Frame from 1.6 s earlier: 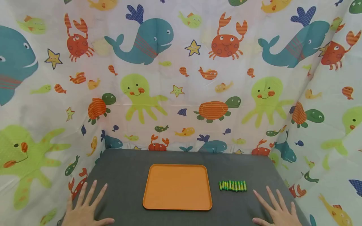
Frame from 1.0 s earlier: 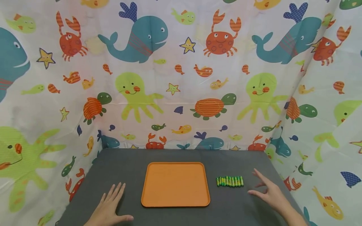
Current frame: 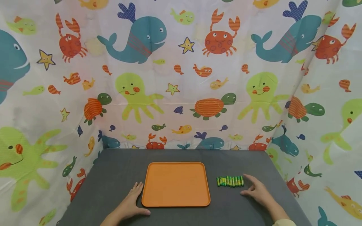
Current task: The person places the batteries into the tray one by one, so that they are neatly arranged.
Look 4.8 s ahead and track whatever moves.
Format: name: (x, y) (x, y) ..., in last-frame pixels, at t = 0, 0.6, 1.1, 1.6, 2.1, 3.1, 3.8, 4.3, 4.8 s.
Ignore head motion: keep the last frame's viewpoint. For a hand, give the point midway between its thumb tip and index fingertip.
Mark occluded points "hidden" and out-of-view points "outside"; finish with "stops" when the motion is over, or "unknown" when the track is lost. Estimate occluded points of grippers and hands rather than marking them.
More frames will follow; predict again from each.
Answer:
green and yellow battery: (242, 181) (242, 181) (245, 180) (240, 173) (231, 169) (209, 162) (194, 160) (182, 164) (170, 173)
right hand: (242, 182) (241, 181) (243, 179) (239, 171) (230, 168) (208, 161) (193, 160) (182, 164) (170, 172)

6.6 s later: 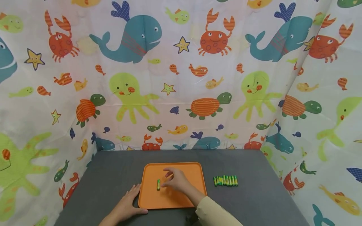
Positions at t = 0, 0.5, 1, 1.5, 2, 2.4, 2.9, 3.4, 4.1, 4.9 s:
green and yellow battery: (236, 181) (236, 181) (236, 181) (236, 181) (236, 181) (236, 181) (236, 181) (236, 181) (236, 179) (229, 173)
right hand: (164, 176) (173, 170) (187, 167) (201, 172) (215, 172) (223, 173) (232, 176) (234, 178) (237, 180) (228, 172)

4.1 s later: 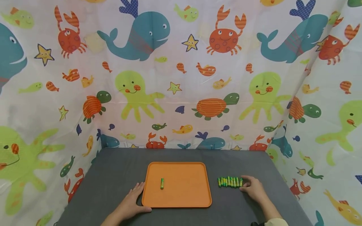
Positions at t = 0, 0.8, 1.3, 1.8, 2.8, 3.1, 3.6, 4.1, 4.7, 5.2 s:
green and yellow battery: (241, 181) (234, 174) (224, 171) (216, 166) (192, 166) (184, 168) (172, 175) (166, 182) stops
right hand: (241, 182) (233, 173) (224, 170) (215, 165) (192, 166) (184, 168) (173, 175) (167, 182) (166, 183) (170, 179)

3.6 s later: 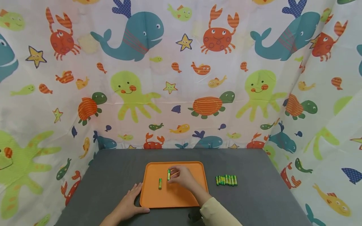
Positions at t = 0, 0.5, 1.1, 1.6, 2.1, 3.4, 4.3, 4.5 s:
green and yellow battery: (169, 175) (163, 182) stops
right hand: (170, 174) (164, 182) (163, 183) (168, 179) (174, 174) (211, 174) (235, 179) (234, 179)

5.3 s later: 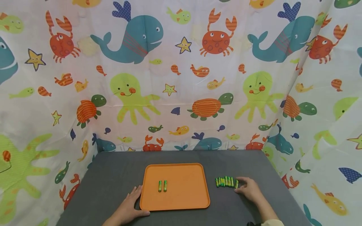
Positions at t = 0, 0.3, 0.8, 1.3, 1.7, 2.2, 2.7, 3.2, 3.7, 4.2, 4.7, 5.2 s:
green and yellow battery: (236, 184) (240, 182) (237, 176) (232, 171) (221, 168) (205, 171) (196, 170) (185, 175) (176, 178) (171, 183) (168, 186) (167, 186)
right hand: (236, 183) (239, 182) (236, 175) (230, 170) (220, 167) (205, 170) (196, 170) (184, 174) (176, 177) (171, 182) (168, 185) (168, 185)

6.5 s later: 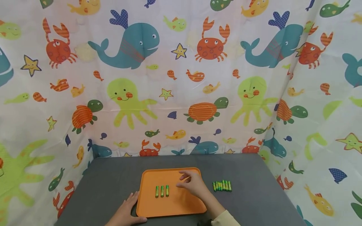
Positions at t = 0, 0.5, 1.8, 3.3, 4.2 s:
right hand: (178, 177) (190, 175) (225, 182) (231, 186) (229, 181)

